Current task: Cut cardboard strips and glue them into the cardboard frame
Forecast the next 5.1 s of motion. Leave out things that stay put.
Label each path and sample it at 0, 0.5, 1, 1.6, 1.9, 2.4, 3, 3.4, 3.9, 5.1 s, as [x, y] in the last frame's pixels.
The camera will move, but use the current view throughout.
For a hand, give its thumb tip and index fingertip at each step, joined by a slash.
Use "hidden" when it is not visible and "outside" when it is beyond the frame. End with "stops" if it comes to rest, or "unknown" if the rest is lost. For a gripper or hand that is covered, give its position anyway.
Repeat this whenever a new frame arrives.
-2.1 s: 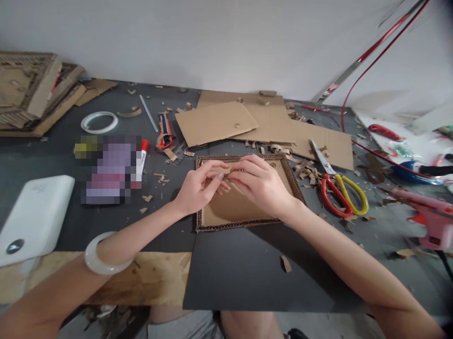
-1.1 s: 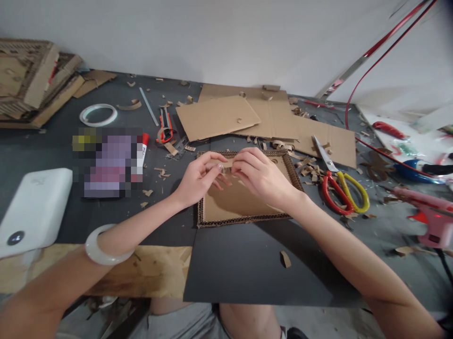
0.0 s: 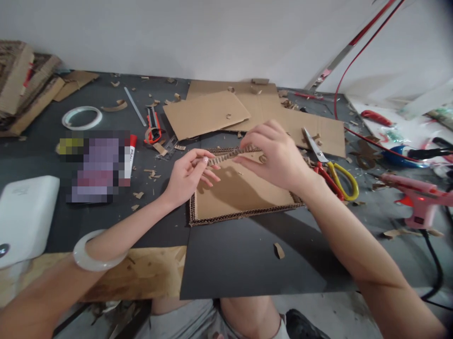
narrow corrugated cardboard strip: [225, 157] [225, 164] [227, 160] [230, 159] [230, 160] [230, 159] [228, 160] [225, 163] stops
left hand: [214, 158]/[214, 159] [225, 171]/[219, 160] [221, 167]/[217, 163] [222, 168]/[217, 165] [222, 169]/[217, 166] stops
right hand: [239, 155]/[242, 152] [233, 163]/[231, 169] [248, 155]/[243, 160] [262, 148]/[258, 151] [266, 146]/[261, 148] [288, 129]/[285, 130] [250, 148]/[237, 147] [236, 161]/[234, 163] [233, 165]/[231, 171] [240, 162]/[231, 159]

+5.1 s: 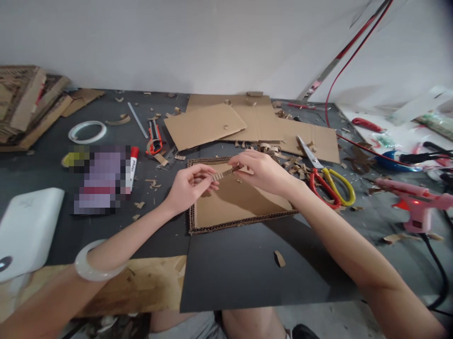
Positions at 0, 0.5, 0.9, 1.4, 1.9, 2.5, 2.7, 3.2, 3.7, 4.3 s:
left hand: [217, 178]/[216, 176] [222, 183]/[224, 181] [221, 183]/[224, 183] [221, 184]/[223, 185] [219, 179]/[222, 178] [219, 180]/[223, 179] [220, 181]/[223, 180] [217, 176]/[220, 175] [221, 184]/[223, 182] [223, 186]/[224, 187]
right hand: [237, 170]/[229, 168] [232, 177]/[224, 180] [228, 180]/[223, 183] [226, 183]/[226, 186] [231, 175]/[229, 175] [228, 177]/[226, 180] [228, 177]/[227, 182] [241, 164]/[240, 155] [238, 166]/[234, 164] [229, 178]/[224, 180]

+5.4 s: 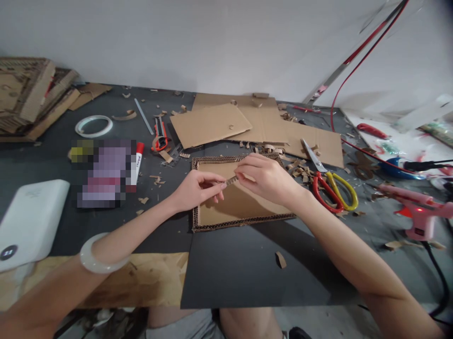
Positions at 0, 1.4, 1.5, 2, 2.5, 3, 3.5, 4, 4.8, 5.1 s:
right hand: [237, 174]/[236, 179] [237, 179]/[234, 182] [237, 179]/[234, 183] [237, 178]/[237, 184] [248, 165]/[245, 171] [234, 176]/[244, 179] [237, 174]/[239, 180] [246, 167]/[246, 174] [250, 167]/[235, 162] [241, 173]/[237, 176]

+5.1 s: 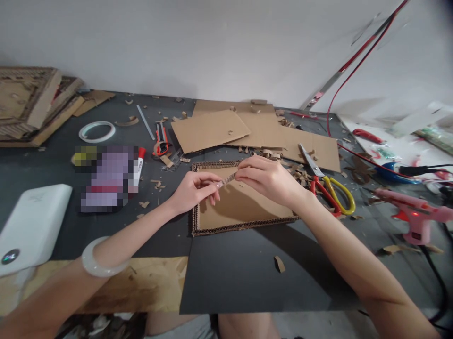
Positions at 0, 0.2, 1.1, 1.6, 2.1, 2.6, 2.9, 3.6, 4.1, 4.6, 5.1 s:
narrow corrugated cardboard strip: [229, 179] [229, 180] [229, 178] [229, 179] [230, 183] [231, 181] [230, 180] [231, 181] [231, 180] [226, 184] [225, 188]
right hand: [240, 178]/[236, 181] [239, 178]/[235, 182] [250, 168]/[243, 167] [244, 174]/[235, 177] [243, 177]/[241, 183] [244, 177]/[243, 178] [243, 176]/[241, 178] [245, 176]/[243, 180] [261, 160]/[256, 164] [232, 184]/[228, 186] [231, 185]/[229, 188]

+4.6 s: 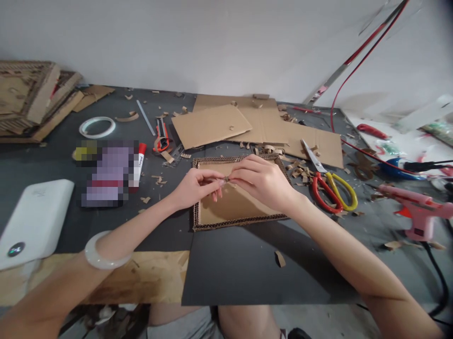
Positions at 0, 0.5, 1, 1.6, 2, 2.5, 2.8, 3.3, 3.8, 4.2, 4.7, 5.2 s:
narrow corrugated cardboard strip: [226, 179] [225, 183] [223, 182] [224, 183] [224, 185] [226, 183] [225, 184] [224, 183] [218, 185] [227, 178] [237, 175] [243, 186]
left hand: [227, 184]/[227, 184] [228, 191]/[228, 184] [227, 188]/[229, 185] [225, 190]/[229, 189] [226, 192]/[230, 193] [225, 190]/[230, 188] [225, 192]/[231, 191] [226, 190]/[229, 185] [219, 168]/[231, 185] [223, 178]/[228, 187] [223, 182]/[231, 179] [233, 191]/[237, 185]
right hand: [233, 179]/[229, 181] [232, 180]/[229, 184] [230, 181]/[227, 182] [229, 183]/[227, 187] [228, 186]/[229, 191] [234, 180]/[233, 184] [231, 183]/[230, 187] [232, 183]/[231, 186] [234, 183]/[234, 188] [241, 174]/[241, 183] [281, 148]/[279, 154] [260, 190]/[252, 186]

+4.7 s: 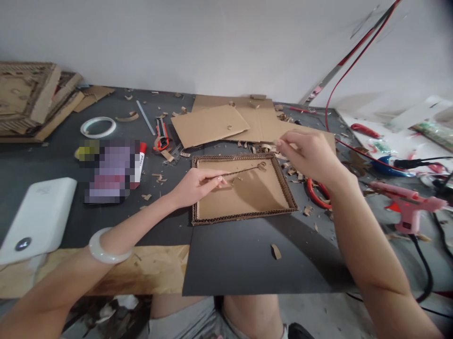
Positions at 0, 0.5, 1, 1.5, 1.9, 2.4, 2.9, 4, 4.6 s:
narrow corrugated cardboard strip: [235, 172] [241, 182] [237, 184] [239, 185] [239, 185] [232, 188] [232, 188] stops
left hand: [221, 179]/[230, 176] [230, 188]/[234, 181] [234, 193]/[233, 185] [232, 193]/[232, 186] [234, 195]/[234, 187] [232, 196]/[233, 194] stops
right hand: [276, 146]/[274, 152] [256, 186]/[249, 182] [247, 190]/[240, 181] [253, 190]/[245, 185] [250, 191]/[244, 187] [238, 201]/[229, 199] stops

